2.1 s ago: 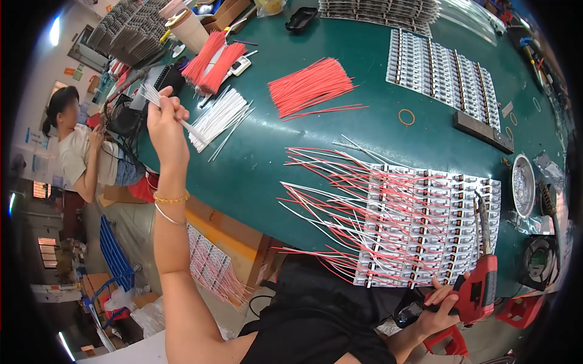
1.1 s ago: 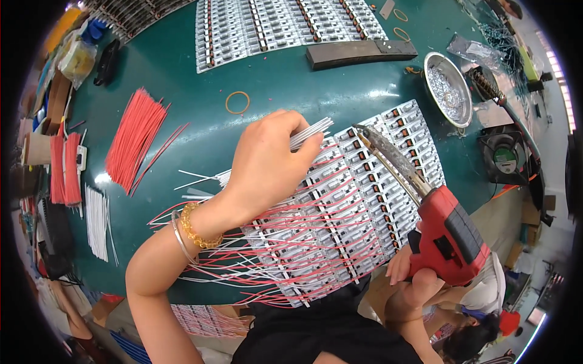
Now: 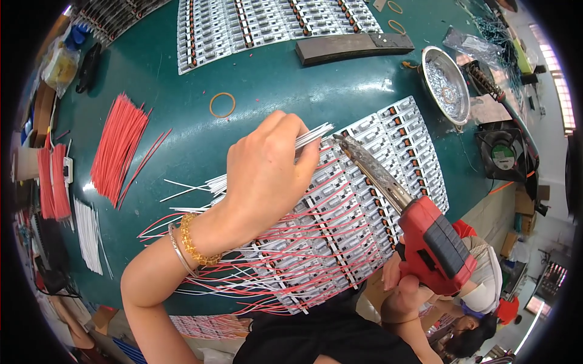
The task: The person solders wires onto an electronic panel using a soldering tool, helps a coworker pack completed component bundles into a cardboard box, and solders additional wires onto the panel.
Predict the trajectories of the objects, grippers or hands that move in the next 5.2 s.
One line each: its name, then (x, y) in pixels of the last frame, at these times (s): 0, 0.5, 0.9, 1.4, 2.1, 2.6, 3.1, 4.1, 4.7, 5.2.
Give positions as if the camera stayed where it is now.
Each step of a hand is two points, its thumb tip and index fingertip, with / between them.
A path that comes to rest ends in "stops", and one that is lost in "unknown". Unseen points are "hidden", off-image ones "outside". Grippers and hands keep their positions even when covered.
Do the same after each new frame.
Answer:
bunch of white wires: (271, 157) (280, 163) (280, 163) (280, 165) (280, 171) (282, 175) (280, 173) (289, 182) (284, 182) (293, 191)
red soldering gun: (422, 222) (432, 236) (417, 232) (427, 238) (433, 248) (417, 244) (427, 252) (416, 251) (427, 259) (421, 259)
left hand: (313, 141)/(298, 143) (317, 159)/(308, 151) (314, 158)/(307, 149) (314, 162)/(308, 149) (320, 165)/(310, 161) (320, 170)/(313, 160) (319, 169)/(312, 159) (327, 178)/(324, 171) (324, 174)/(322, 168) (328, 190)/(326, 185)
right hand: (392, 280)/(403, 241) (418, 295)/(410, 238) (384, 279)/(386, 261) (409, 295)/(395, 259) (416, 301)/(406, 247) (386, 287)/(387, 268) (407, 304)/(401, 249) (386, 299)/(395, 262) (406, 311)/(403, 255) (393, 309)/(397, 262)

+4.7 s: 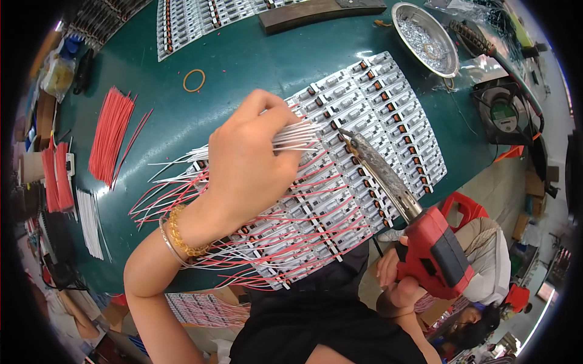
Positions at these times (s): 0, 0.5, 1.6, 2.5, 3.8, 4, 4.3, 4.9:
bunch of white wires: (253, 146) (265, 155) (264, 155) (260, 158) (204, 198) (85, 188) (279, 164) (281, 168)
red soldering gun: (426, 231) (420, 233) (418, 232) (432, 235) (442, 245) (440, 248) (446, 249) (422, 241)
left hand: (296, 135)/(292, 129) (302, 152)/(300, 148) (305, 147)/(298, 143) (304, 158)/(303, 145) (219, 192)/(225, 182) (130, 166)/(139, 165) (313, 157)/(303, 149) (314, 162)/(304, 153)
right hand: (401, 291)/(400, 228) (389, 290)/(395, 237) (393, 294)/(392, 233) (412, 287)/(401, 237) (424, 299)/(411, 238) (423, 305)/(408, 243) (429, 304)/(414, 243) (392, 298)/(398, 249)

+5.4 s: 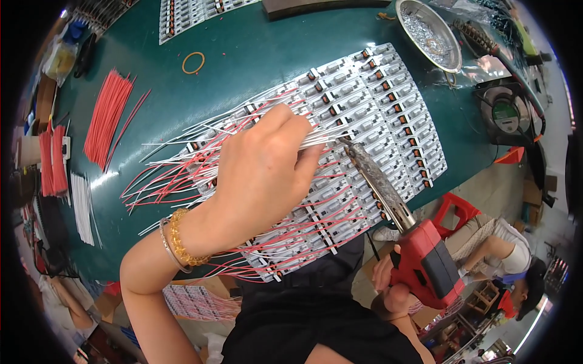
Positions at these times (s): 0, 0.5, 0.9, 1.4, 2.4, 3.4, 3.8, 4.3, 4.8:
bunch of white wires: (275, 151) (270, 152) (281, 167) (284, 173) (277, 170) (279, 182) (278, 181) (276, 180) (287, 195)
red soldering gun: (419, 242) (510, 139) (444, 255) (411, 252) (424, 251) (410, 258) (409, 255) (420, 260) (415, 263)
left hand: (311, 150)/(299, 142) (306, 156)/(295, 149) (310, 159)/(306, 146) (312, 171)/(306, 154) (313, 165)/(310, 150) (311, 175)/(304, 168) (312, 175)/(304, 165) (311, 172)/(304, 166) (318, 193)/(315, 184)
right hand: (382, 278)/(384, 254) (490, 172)/(489, 149) (399, 309)/(412, 247) (373, 292)/(377, 277) (402, 302)/(399, 243) (391, 299)/(377, 290) (397, 301)/(392, 273) (398, 309)/(395, 255) (388, 307)/(384, 269)

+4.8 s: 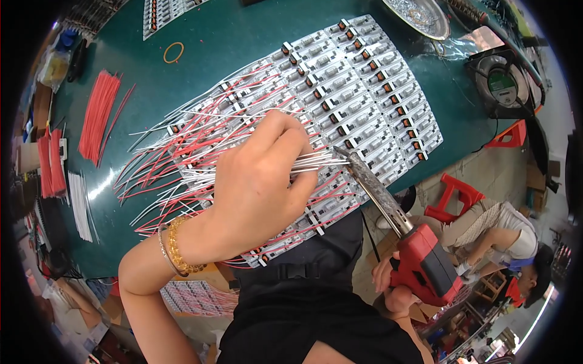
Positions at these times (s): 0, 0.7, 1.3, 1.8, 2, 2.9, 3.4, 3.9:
bunch of white wires: (270, 170) (266, 171) (269, 180) (270, 181) (270, 181) (279, 190) (279, 191) (288, 196)
red soldering gun: (417, 246) (424, 251) (430, 261) (416, 256) (417, 258) (417, 264) (422, 266) (422, 270)
left hand: (303, 168)/(298, 157) (306, 164)/(298, 158) (312, 174)/(305, 168) (313, 173)/(305, 168) (311, 172)/(303, 166) (320, 188)/(315, 179) (318, 187)/(314, 180) (326, 191)/(322, 186)
right hand: (390, 294)/(384, 254) (398, 311)/(393, 251) (410, 311)/(404, 247) (384, 294)/(384, 288) (388, 301)/(386, 291) (398, 304)/(388, 291) (395, 307)/(391, 295) (402, 320)/(398, 265)

